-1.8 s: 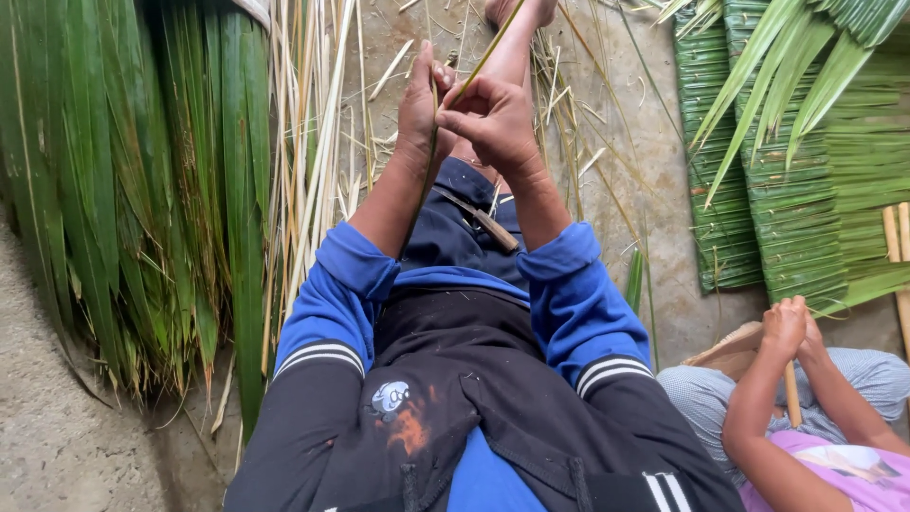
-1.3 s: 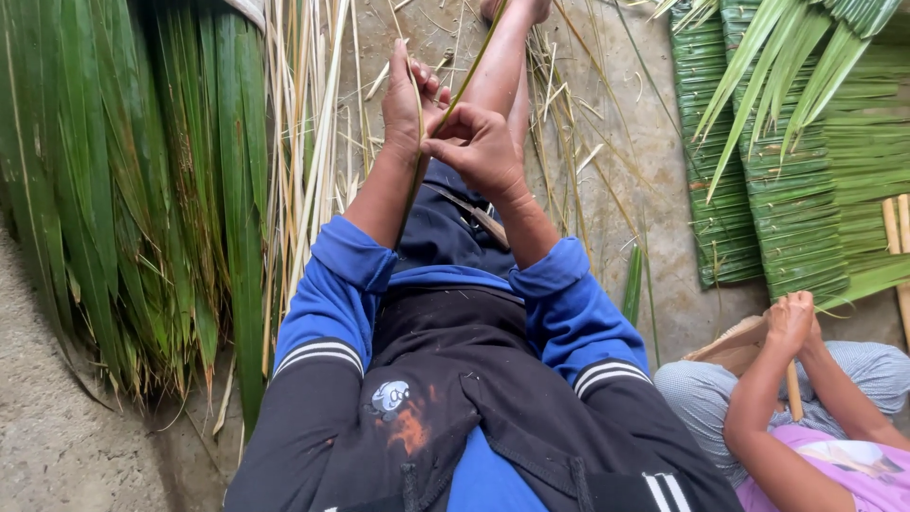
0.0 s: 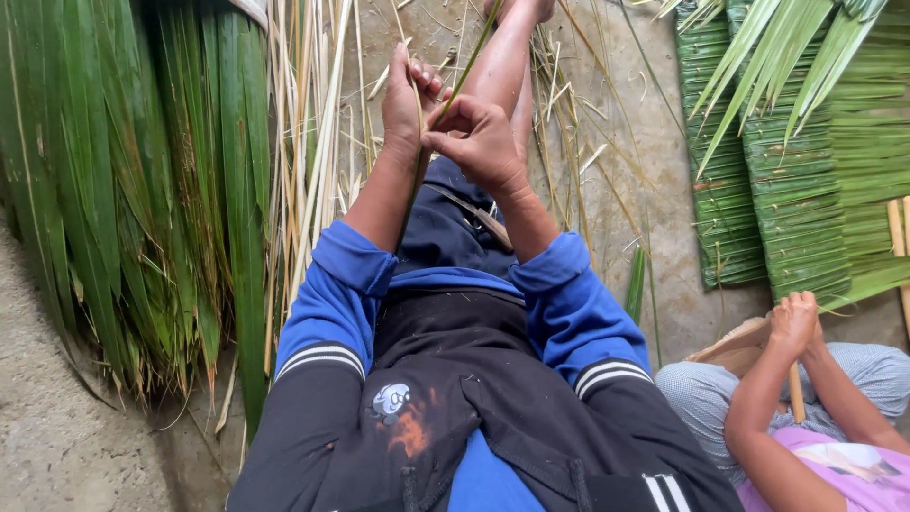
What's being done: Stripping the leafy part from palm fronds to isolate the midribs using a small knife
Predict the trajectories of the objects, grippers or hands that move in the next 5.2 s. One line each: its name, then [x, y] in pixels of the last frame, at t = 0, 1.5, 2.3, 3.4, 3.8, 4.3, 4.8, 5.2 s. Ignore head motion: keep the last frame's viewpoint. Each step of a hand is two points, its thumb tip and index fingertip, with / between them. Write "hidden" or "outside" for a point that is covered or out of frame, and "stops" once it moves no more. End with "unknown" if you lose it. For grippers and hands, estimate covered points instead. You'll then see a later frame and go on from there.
left hand: [398, 49]/[410, 77] [412, 57]/[424, 88] [400, 49]/[417, 85] [390, 54]/[402, 83] [399, 50]/[417, 85] [409, 59]/[420, 84] [410, 66]/[418, 87] [399, 69]/[404, 90]
right hand: [427, 142]/[433, 128] [431, 132]/[437, 116] [419, 151]/[424, 136] [417, 155]/[427, 143] [416, 154]/[421, 142] [427, 123]/[433, 108] [426, 138]/[432, 121] [420, 157]/[428, 145]

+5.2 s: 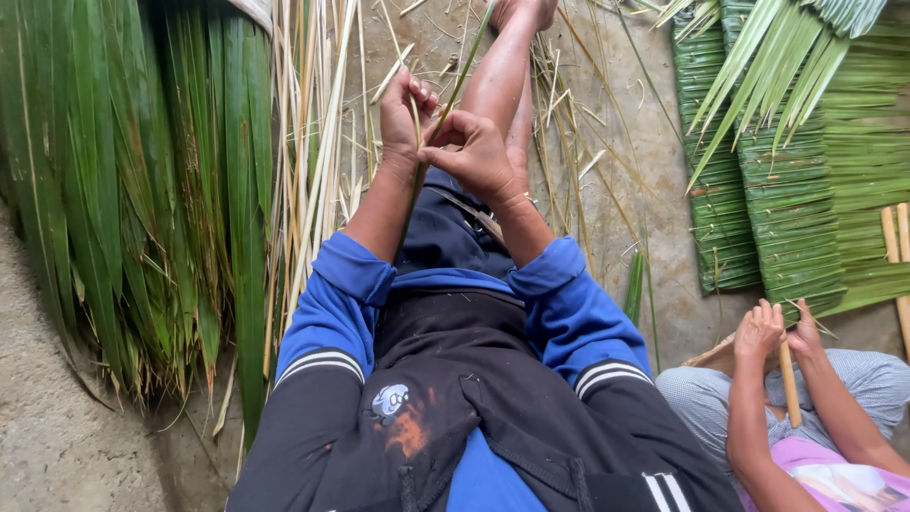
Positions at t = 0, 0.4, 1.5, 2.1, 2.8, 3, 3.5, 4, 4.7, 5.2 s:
left hand: [403, 70]/[408, 91] [394, 69]/[398, 90] [400, 76]/[407, 99] [409, 70]/[419, 98] [411, 80]/[416, 104] [401, 78]/[408, 101] [390, 69]/[400, 92] [409, 87]/[418, 110] [395, 76]/[402, 97] [410, 86]/[419, 111]

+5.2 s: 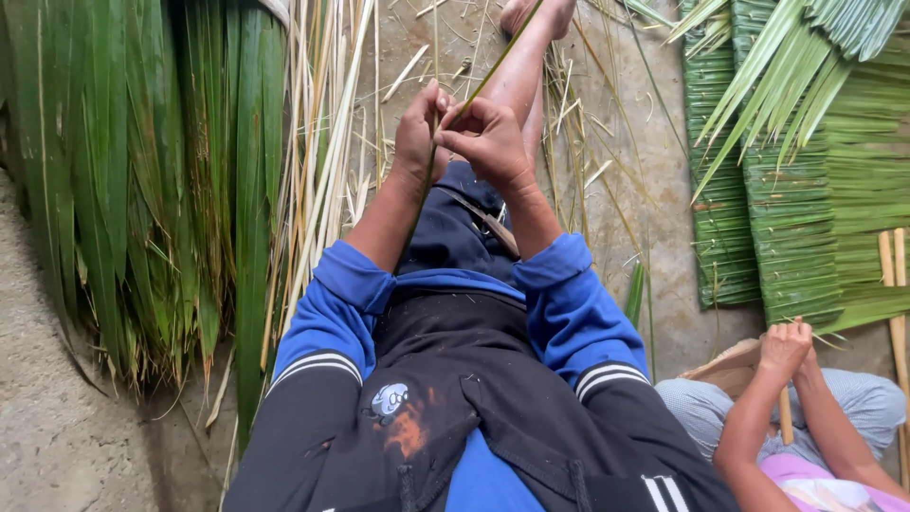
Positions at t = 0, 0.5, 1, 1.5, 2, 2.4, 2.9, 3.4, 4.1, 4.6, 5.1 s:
thin green strip: [491, 74] [490, 76] [503, 78] [488, 76] [494, 77] [493, 78] [502, 80] [495, 78] [495, 83] [501, 82] [507, 82]
thin pale strip: [437, 65] [425, 64] [408, 68] [434, 70] [426, 69] [411, 66] [411, 64] [435, 72] [422, 76] [411, 76] [395, 78]
left hand: [429, 84]/[437, 109] [420, 76]/[429, 100] [408, 75]/[415, 97] [428, 91]/[436, 115] [425, 87]/[432, 111] [411, 83]/[416, 109] [408, 67]/[418, 98] [429, 100]/[439, 122] [421, 99]/[429, 118] [414, 96]/[421, 118] [395, 88]/[410, 111]
right hand: [440, 139]/[448, 128] [440, 149]/[448, 137] [437, 167]/[445, 153] [436, 146]/[439, 134] [438, 155]/[442, 137] [432, 169]/[437, 151] [426, 179]/[432, 166] [442, 151]/[446, 136] [436, 166]/[444, 152] [433, 178]/[438, 159] [419, 193]/[427, 174]

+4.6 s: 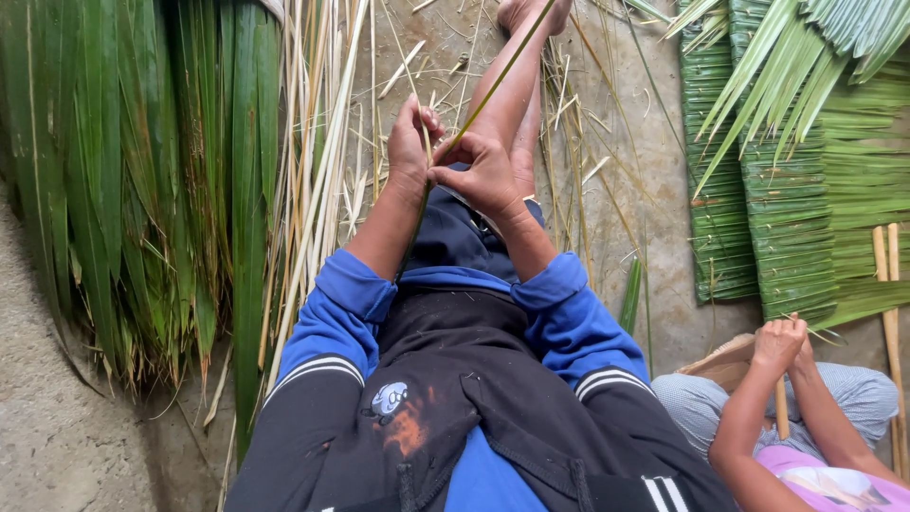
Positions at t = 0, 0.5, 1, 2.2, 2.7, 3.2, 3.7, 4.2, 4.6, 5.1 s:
thin green strip: [498, 82] [504, 82] [516, 82] [507, 93] [502, 95] [493, 98] [497, 107] [502, 101] [503, 108] [502, 118]
thin pale strip: [408, 77] [391, 79] [447, 86] [377, 97] [427, 95] [395, 107] [372, 123] [400, 115] [379, 128] [372, 144]
left hand: [411, 97]/[418, 119] [392, 89]/[407, 112] [439, 114]/[453, 139] [381, 117]/[396, 135] [406, 134]/[426, 160] [403, 152]/[419, 166] [385, 156]/[401, 170] [411, 172]/[428, 192] [400, 186]/[418, 202] [388, 186]/[405, 197]
right hand: [430, 179]/[435, 159] [417, 194]/[425, 175] [434, 171]/[444, 151] [411, 217]/[415, 197] [418, 189]/[425, 171] [414, 200]/[424, 181] [414, 221]/[419, 204] [414, 213]/[417, 195] [418, 223]/[423, 207] [411, 246]/[415, 227]

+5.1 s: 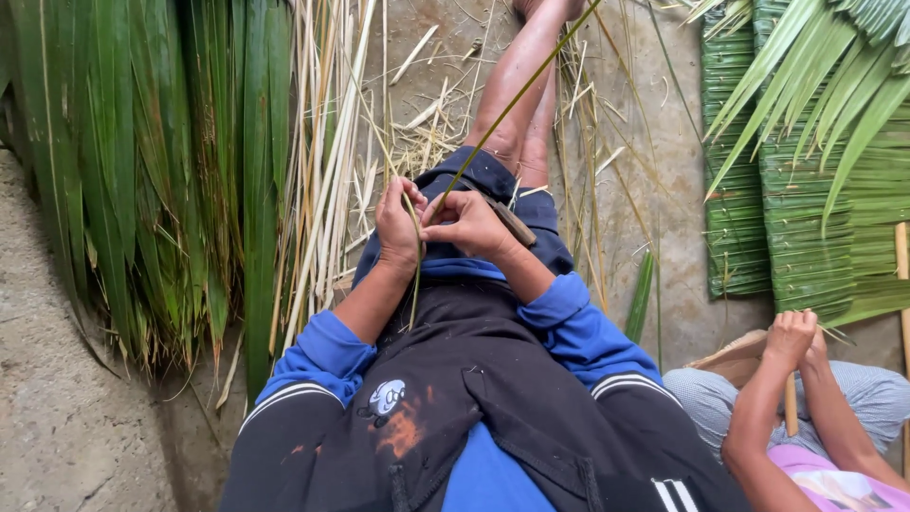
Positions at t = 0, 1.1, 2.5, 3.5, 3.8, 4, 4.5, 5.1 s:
thin green strip: [509, 108] [532, 127] [553, 148] [641, 114] [603, 131] [598, 121] hidden hidden
thin pale strip: [377, 134] [378, 153] [323, 135] [284, 217] hidden hidden hidden hidden
left hand: [392, 177]/[409, 189] [391, 216]/[414, 229] [331, 198]/[348, 203] [296, 285]/[286, 287] [315, 264]/[288, 253] [317, 259]/[295, 244] [349, 216]/[343, 197] [355, 217]/[351, 209]
right hand: [415, 238]/[419, 219] [426, 272]/[426, 259] [532, 224]/[528, 236] [707, 155]/[694, 155] [621, 191]/[620, 184] [618, 170]/[614, 145] [610, 164]/[599, 178] [618, 194]/[612, 192]

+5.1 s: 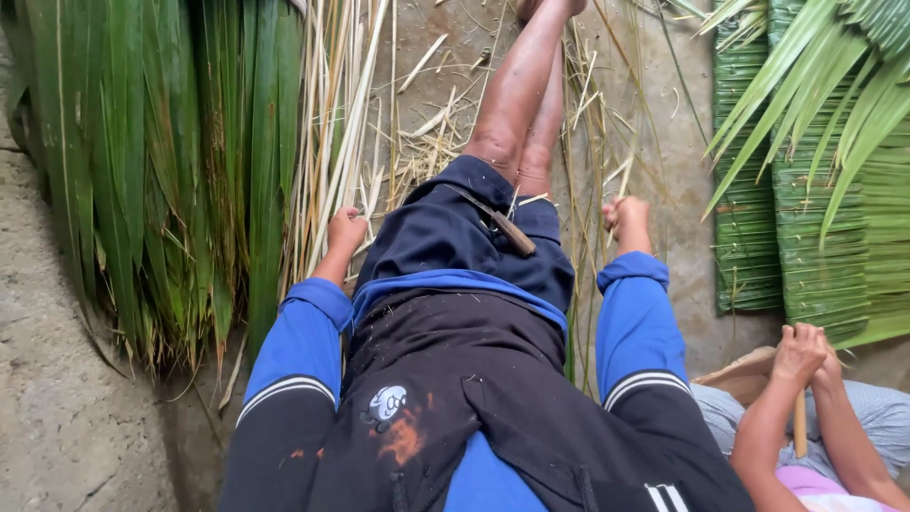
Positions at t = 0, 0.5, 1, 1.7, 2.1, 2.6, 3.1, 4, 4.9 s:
small wooden-handled knife: [500, 220] [500, 220] [500, 220] [500, 220] [506, 214] [520, 207] [511, 214] [513, 212] [490, 212]
left hand: [361, 221]/[357, 213] [347, 211]/[343, 203] [342, 210]/[325, 196] [332, 215]/[318, 199] [323, 223]/[316, 217] [336, 221]/[325, 210] [338, 221]/[330, 213] [345, 221]/[334, 213] [358, 203]/[360, 202]
right hand: [623, 201]/[617, 198] [631, 248]/[628, 246] [613, 278]/[607, 281] [620, 256]/[632, 245] [499, 227]/[511, 204] [514, 223]/[518, 209] [504, 229]/[508, 214] [508, 223]/[507, 213] [481, 186]/[473, 178]

